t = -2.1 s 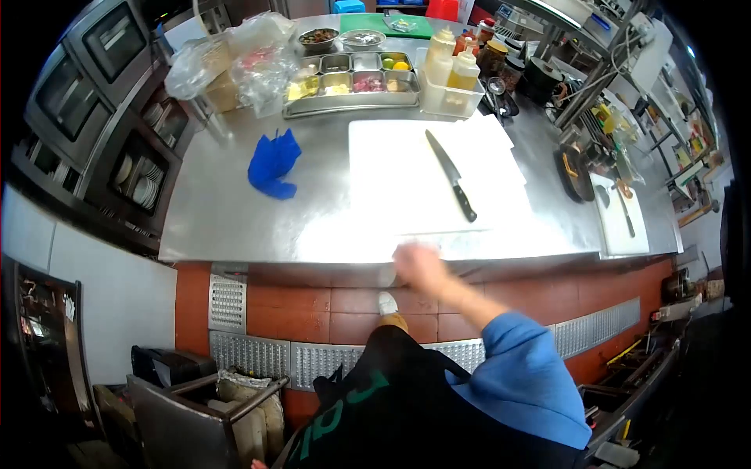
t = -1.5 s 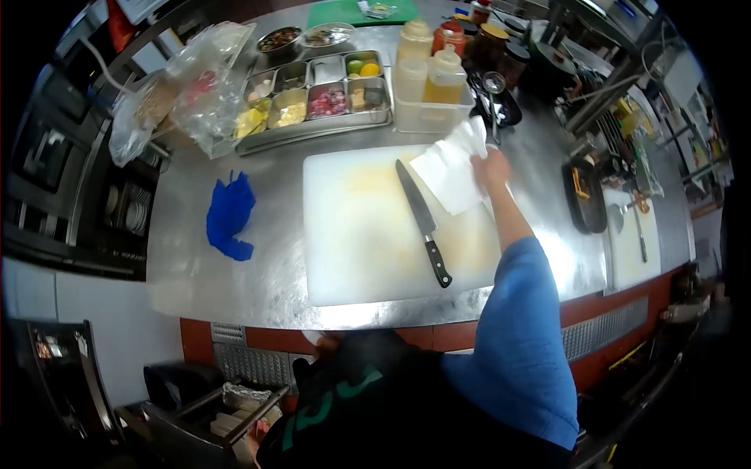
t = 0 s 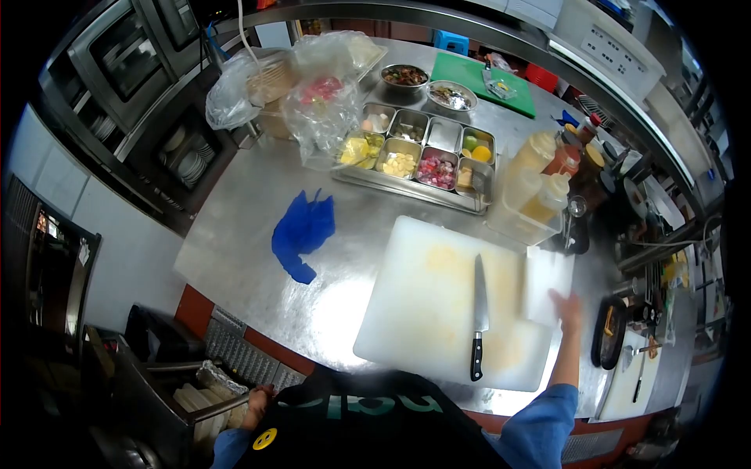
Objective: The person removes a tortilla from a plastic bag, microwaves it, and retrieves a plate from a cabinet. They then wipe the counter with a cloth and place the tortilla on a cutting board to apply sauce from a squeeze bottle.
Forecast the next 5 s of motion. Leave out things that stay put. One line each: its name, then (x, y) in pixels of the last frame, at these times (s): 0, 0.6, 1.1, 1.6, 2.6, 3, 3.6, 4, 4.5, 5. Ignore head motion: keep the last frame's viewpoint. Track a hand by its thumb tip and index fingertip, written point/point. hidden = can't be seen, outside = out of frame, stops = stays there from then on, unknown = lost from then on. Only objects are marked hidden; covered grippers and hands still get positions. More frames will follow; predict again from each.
large clear plastic bag: (323, 103) (323, 103) (328, 95) (318, 73) (327, 67) stops
blue cloth: (302, 233) (302, 233) (302, 233) (302, 233) (302, 233) (306, 232) (308, 291) (315, 273) (312, 252) (312, 250)
left hand: (268, 389)/(270, 385) (239, 366)/(242, 365) (207, 356)/(209, 357) (216, 352)/(219, 350) (210, 327)/(215, 328) (286, 230)/(291, 207) (324, 309)/(305, 286) (328, 287)/(314, 267) (326, 258)/(309, 244) (327, 256)/(311, 241)
right hand: (555, 294)/(564, 288) (321, 121)/(375, 97) (321, 97)/(331, 84) (288, 114)/(289, 105) (295, 244)/(303, 230) (305, 353)/(312, 349) (403, 427)/(410, 425) (390, 432)/(400, 429) (434, 428)/(450, 432) (461, 412)/(464, 412)

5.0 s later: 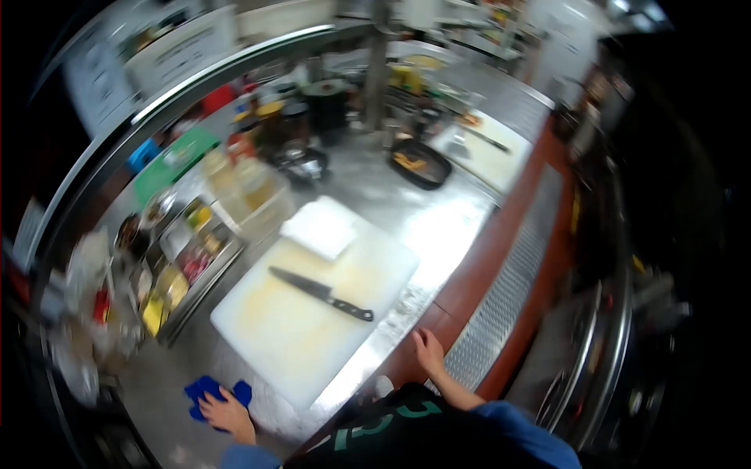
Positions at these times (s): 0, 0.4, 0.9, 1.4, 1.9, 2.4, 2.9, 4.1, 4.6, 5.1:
blue cloth: (216, 399) (214, 398) (199, 389) (194, 384) (193, 384) (197, 383) hidden (202, 388) stops
microwave door: (39, 173) (39, 173) (39, 173) (39, 173) (39, 173) (39, 173) (39, 173) (20, 214) hidden hidden
left hand: (220, 390)/(205, 395) (220, 391)/(203, 394) (211, 384)/(192, 382) (204, 379)/(187, 378) (205, 380)/(189, 380) (210, 380)/(194, 379) unknown
right hand: (415, 335)/(420, 331) (388, 398)/(389, 392) (173, 207)/(172, 195) (109, 85)/(125, 70) (104, 85)/(118, 69) (104, 85)/(118, 69) (104, 85)/(118, 69) (83, 180)/(85, 146) (53, 172)/(50, 160) (51, 155)/(54, 155)

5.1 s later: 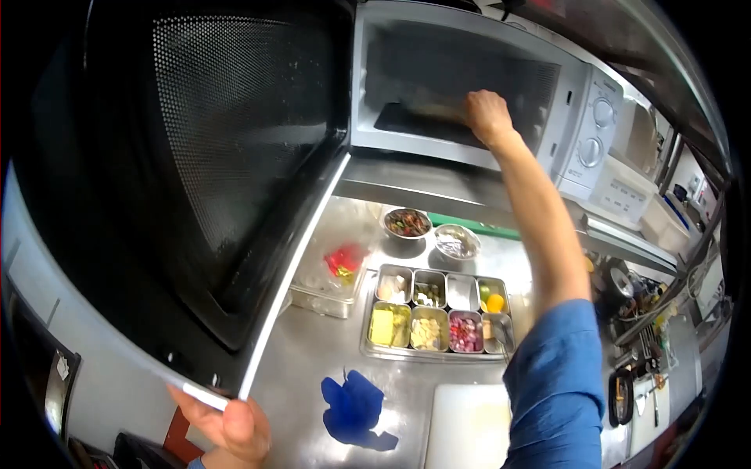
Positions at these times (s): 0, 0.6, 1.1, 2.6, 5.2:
blue cloth: (354, 410) (354, 410) (354, 410) (354, 410) (300, 429)
microwave door: (194, 188) (206, 169) (206, 169) (206, 169) hidden
stack of tortillas: (440, 110) (444, 126) (449, 118) (253, 440) outside
clear plastic wrap: hidden hidden hidden (301, 453) outside
left hand: (242, 403)/(185, 349) (443, 250)/(428, 235) (396, 264)/(402, 242) (243, 459)/(249, 440) outside
right hand: (473, 108)/(473, 111) (472, 138)/(482, 132) (415, 103)/(412, 88) (447, 118)/(450, 118) (320, 459)/(308, 437)

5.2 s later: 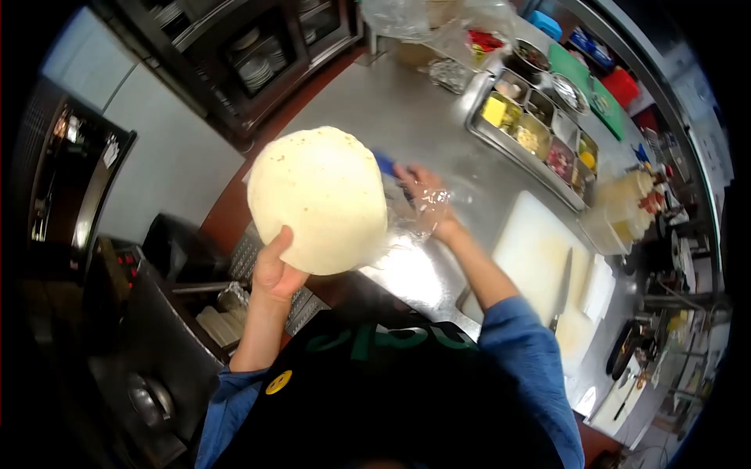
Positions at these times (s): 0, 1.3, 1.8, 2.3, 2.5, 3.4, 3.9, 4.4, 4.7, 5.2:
blue cloth: (388, 168) (432, 169) stops
stack of tortillas: (318, 200) (511, 289) (515, 299) (519, 299) (519, 299) (511, 294) (505, 289) (507, 310) (507, 303) (508, 293)
single tortilla: hidden hidden hidden hidden hidden hidden (511, 299) (506, 291) (507, 293) (595, 353)
clear plastic wrap: (413, 217) (610, 274) stops
left hand: (287, 228)/(300, 201) (507, 273)/(510, 272) (513, 289)/(515, 280) (519, 257)/(519, 270) (520, 263)/(519, 275) (515, 256)/(516, 269) (515, 246)/(519, 265) (511, 234)/(517, 267) (515, 234)/(520, 268) (508, 282)/(510, 268)
right hand: (398, 206)/(398, 174) (540, 306)/(556, 293) (531, 298)/(553, 286) (539, 298)/(553, 286) (541, 299)/(551, 289) (531, 293)/(533, 295) (520, 295)/(519, 289) (530, 286)/(525, 275) (531, 298)/(527, 288) (581, 361)/(592, 356)

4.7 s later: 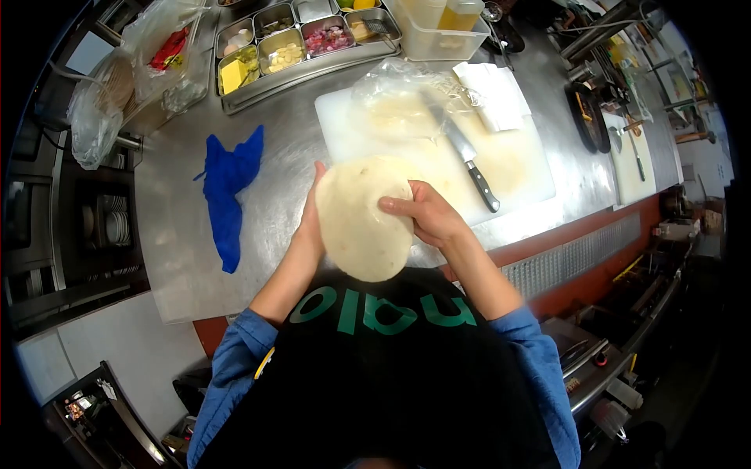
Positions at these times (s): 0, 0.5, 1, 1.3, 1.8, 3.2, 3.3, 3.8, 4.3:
stack of tortillas: (391, 214) (384, 203) (476, 216) (491, 234) (423, 224) (394, 196) (400, 200) (431, 208) (433, 197)
single tortilla: (364, 218) (554, 157) (525, 172) stops
clear plastic wrap: (404, 98) (404, 98) (404, 98) (396, 111) (396, 113) (435, 195) (437, 195) (392, 209) (385, 220)
left hand: (316, 162)/(367, 173) (368, 198)/(366, 179) (367, 101)/(355, 97) (369, 98)/(357, 100) (364, 121)/(375, 118) (403, 211)/(392, 183) (398, 209)/(391, 185) (348, 193)/(348, 194) (339, 233)/(334, 231)
right hand: (383, 204)/(375, 195) (544, 180)/(552, 164) (494, 228)/(482, 213) (508, 246)/(497, 228) (450, 235)/(449, 219) (413, 216)/(396, 204) (417, 218)/(402, 208) (432, 230)/(428, 221) (430, 221)/(414, 215)

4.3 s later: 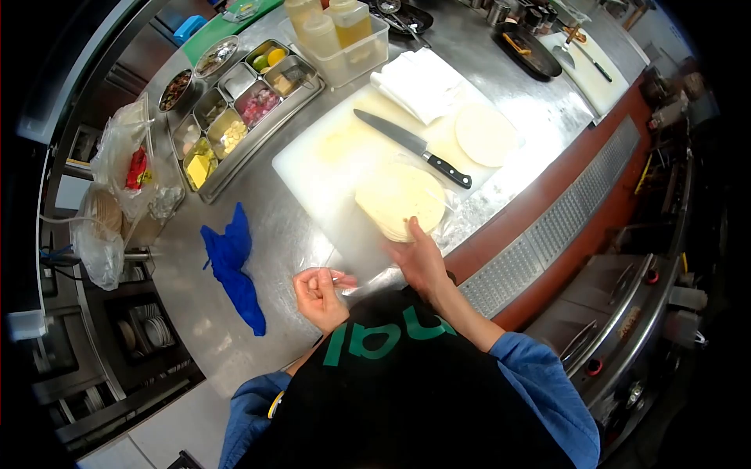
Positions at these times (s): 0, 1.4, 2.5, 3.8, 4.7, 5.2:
stack of tortillas: (401, 202) (354, 191) (385, 251) (321, 153) (328, 150) (328, 150)
single tortilla: (483, 136) (483, 136) (483, 136) (483, 136) (480, 135) (588, 87)
clear plastic wrap: (370, 240) (338, 196) (386, 248) (318, 156) stops
left hand: (323, 269)/(319, 269) (267, 203)/(269, 202) (402, 288)/(403, 268) (321, 188)/(328, 162) (444, 145)/(431, 140) (578, 86)/(574, 85)
right hand: (406, 224)/(394, 225) (385, 193)/(378, 180) (400, 235)/(399, 226) (458, 203)/(452, 199) (507, 136)/(503, 136) (600, 95)/(595, 92)

